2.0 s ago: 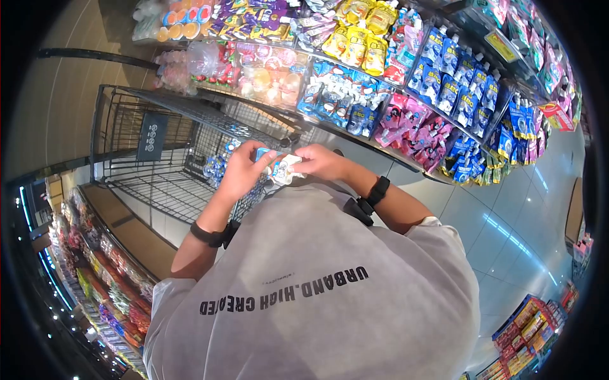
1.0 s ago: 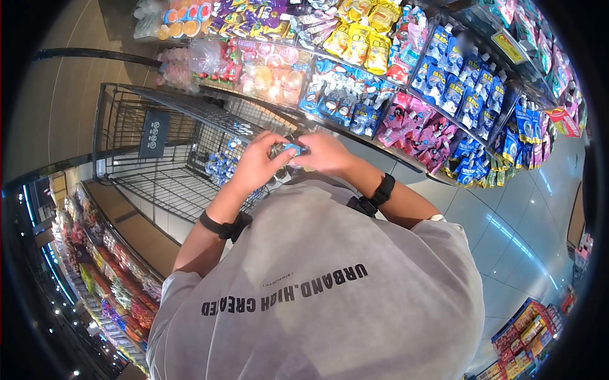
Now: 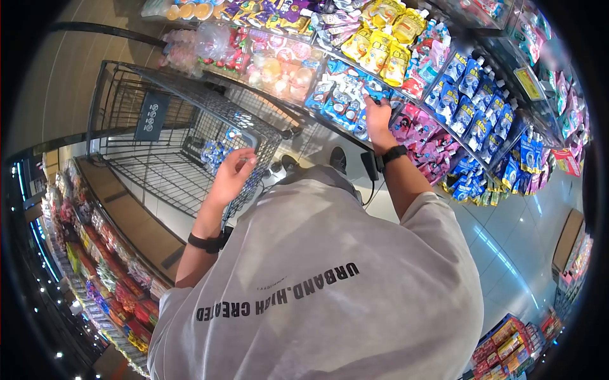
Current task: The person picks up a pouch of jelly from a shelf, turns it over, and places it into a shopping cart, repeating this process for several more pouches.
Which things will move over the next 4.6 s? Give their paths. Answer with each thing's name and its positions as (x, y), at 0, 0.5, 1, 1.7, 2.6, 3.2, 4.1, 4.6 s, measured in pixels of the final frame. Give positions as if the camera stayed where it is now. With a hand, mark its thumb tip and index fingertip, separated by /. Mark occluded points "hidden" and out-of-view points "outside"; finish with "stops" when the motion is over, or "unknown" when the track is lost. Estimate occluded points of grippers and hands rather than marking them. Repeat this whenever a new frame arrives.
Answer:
light blue and white coconut jelly pouch: hidden hidden hidden (234, 131) (234, 131) (234, 131) (232, 130) (208, 149)
left hand: (255, 161)/(253, 152) (251, 166)/(249, 158) (244, 170)/(242, 162) (208, 173)/(211, 170) (216, 141)/(221, 142) (247, 121)/(250, 120) (239, 125)/(240, 130) (208, 147)/(212, 152)
right hand: (365, 96)/(367, 98) (367, 84)/(384, 90) (368, 83)/(376, 89) (337, 89)/(336, 95) (228, 126)/(234, 123) (233, 125)/(234, 120) (235, 126)/(235, 120) (226, 126)/(234, 122)

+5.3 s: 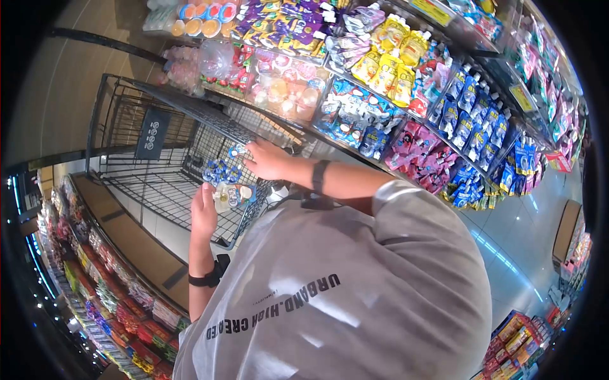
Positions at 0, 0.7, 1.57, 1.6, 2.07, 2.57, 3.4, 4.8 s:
light blue and white coconut jelly pouch: (231, 194) (317, 165) (370, 130) (370, 129) hidden hidden hidden hidden
light blue and white coconut jelly pouch: (237, 151) (237, 151) (237, 151) (237, 151) (237, 151) (237, 151) (228, 149) (226, 162)
left hand: (205, 184)/(214, 192) (310, 157)/(302, 151) (263, 180)/(259, 178) (263, 181)/(258, 178) (233, 184)/(228, 180) (203, 188)/(206, 190) (237, 150)/(234, 148) (230, 160)/(226, 161)
right hand: (249, 160)/(255, 145) (324, 181)/(334, 165) (359, 136)/(373, 136) (359, 136)/(375, 134) (359, 141)/(367, 130) (311, 129)/(322, 116) (233, 141)/(236, 132) (233, 147)/(235, 137)

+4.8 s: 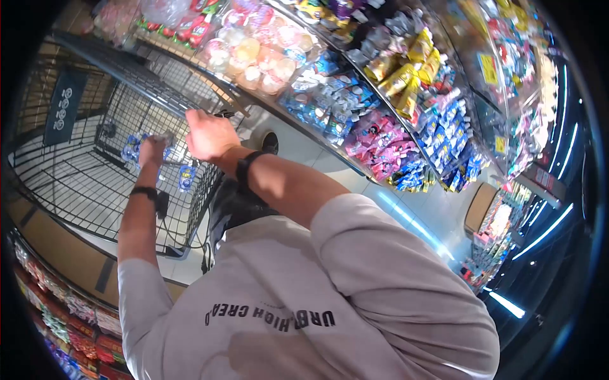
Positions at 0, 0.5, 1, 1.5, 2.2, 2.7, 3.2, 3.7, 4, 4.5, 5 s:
light blue and white coconut jelly pouch: (162, 142) (161, 175) (241, 194) (334, 193) (361, 192) (356, 186) (350, 113) (328, 71) (324, 76) (316, 83) hidden
left hand: (166, 139)/(159, 140) (157, 183)/(153, 190) (229, 207)/(223, 201) (322, 201)/(313, 197) (347, 206)/(337, 198) (354, 197)/(341, 195) (306, 189)/(293, 176) (264, 208)/(254, 197) (250, 208)/(240, 196) (234, 209)/(229, 197) (208, 213)/(205, 203)
right hand: (193, 134)/(195, 118) (192, 137)/(198, 121) (263, 164)/(257, 162) (340, 191)/(333, 174) (377, 195)/(360, 182) (369, 187)/(348, 177) (353, 115)/(348, 110) (326, 71)/(340, 70) (330, 72)/(348, 64) (309, 92)/(317, 70) (302, 98)/(317, 70)

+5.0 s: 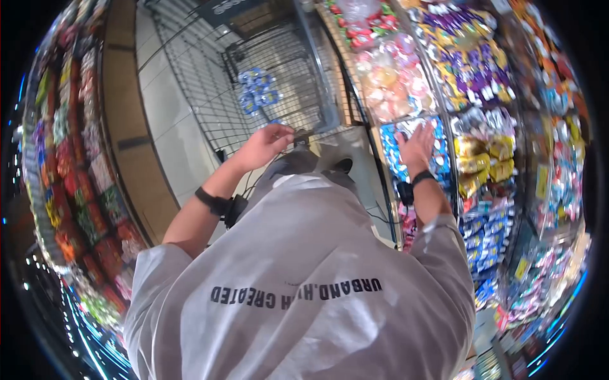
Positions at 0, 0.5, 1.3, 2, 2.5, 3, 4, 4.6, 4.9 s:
dark blue spouted jelly pouch: hidden (272, 128) (272, 128) (272, 128) (272, 128) (272, 128) (272, 128) (276, 205) (278, 193)
dark wire shopping cart: (249, 65) (249, 65) (250, 53) (268, 71) (244, 92) (220, 130) (243, 193) (230, 189) (213, 181)
left hand: (288, 137)/(289, 133) (239, 97)/(243, 98) (296, 147)/(304, 132) (295, 145)/(289, 136) (293, 181)/(284, 160) (280, 223)/(273, 207) (260, 258)/(254, 250) stops
right hand: (400, 134)/(423, 123) (392, 123)/(401, 115) (353, 171)/(360, 162) (367, 260)/(368, 261) (377, 260)/(373, 261) (323, 247)/(325, 244) (266, 205)/(270, 204) (274, 216)/(272, 204) (278, 206)/(272, 192)

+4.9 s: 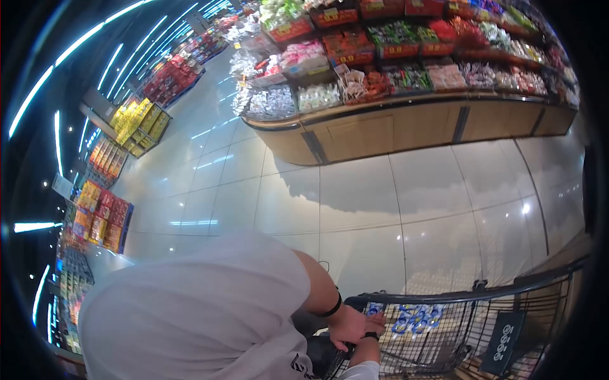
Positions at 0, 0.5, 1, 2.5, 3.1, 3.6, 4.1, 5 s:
dark blue spouted jelly pouch: (375, 310) (378, 346) outside hidden hidden hidden hidden hidden
dark wire shopping cart: (457, 328) (463, 335) (459, 353) (462, 379) (461, 374) outside outside (462, 379)
left hand: (342, 347)/(350, 335) (355, 347)/(360, 336) (371, 352)/(377, 339) (380, 347)/(375, 333) (377, 358)/(375, 339) outside/(365, 368) outside/(364, 368) outside/(347, 368)
right hand: (366, 316)/(383, 312) (382, 330)/(379, 336) outside unknown

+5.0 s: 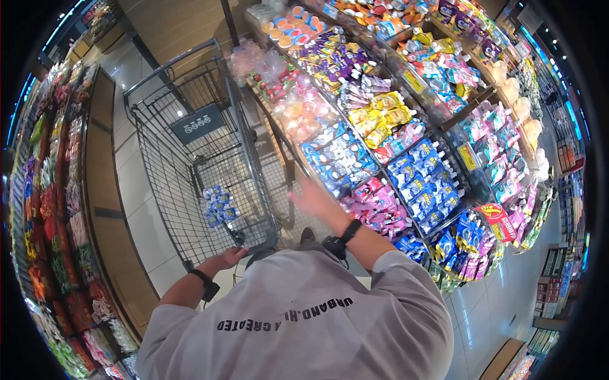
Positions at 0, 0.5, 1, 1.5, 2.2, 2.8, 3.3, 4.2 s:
dark blue spouted jelly pouch: hidden hidden hidden hidden (218, 222) (238, 212) (250, 222) (345, 240)
dark wire shopping cart: (202, 161) (212, 172) (232, 206) (222, 175) (223, 169) (202, 159) (203, 152) (207, 159)
left hand: (248, 247)/(244, 251) (236, 216)/(232, 221) (228, 217)/(223, 215) (230, 216)/(230, 213) (234, 218)/(235, 216) (235, 206)/(234, 212) (243, 214)/(242, 214) (314, 245)/(313, 242)
right hand: (293, 194)/(304, 179) (266, 225)/(274, 225) (266, 225)/(274, 224) (267, 229)/(271, 224) (265, 223)/(272, 221) (265, 211)/(271, 208) (277, 228)/(283, 210) (349, 259)/(358, 232)

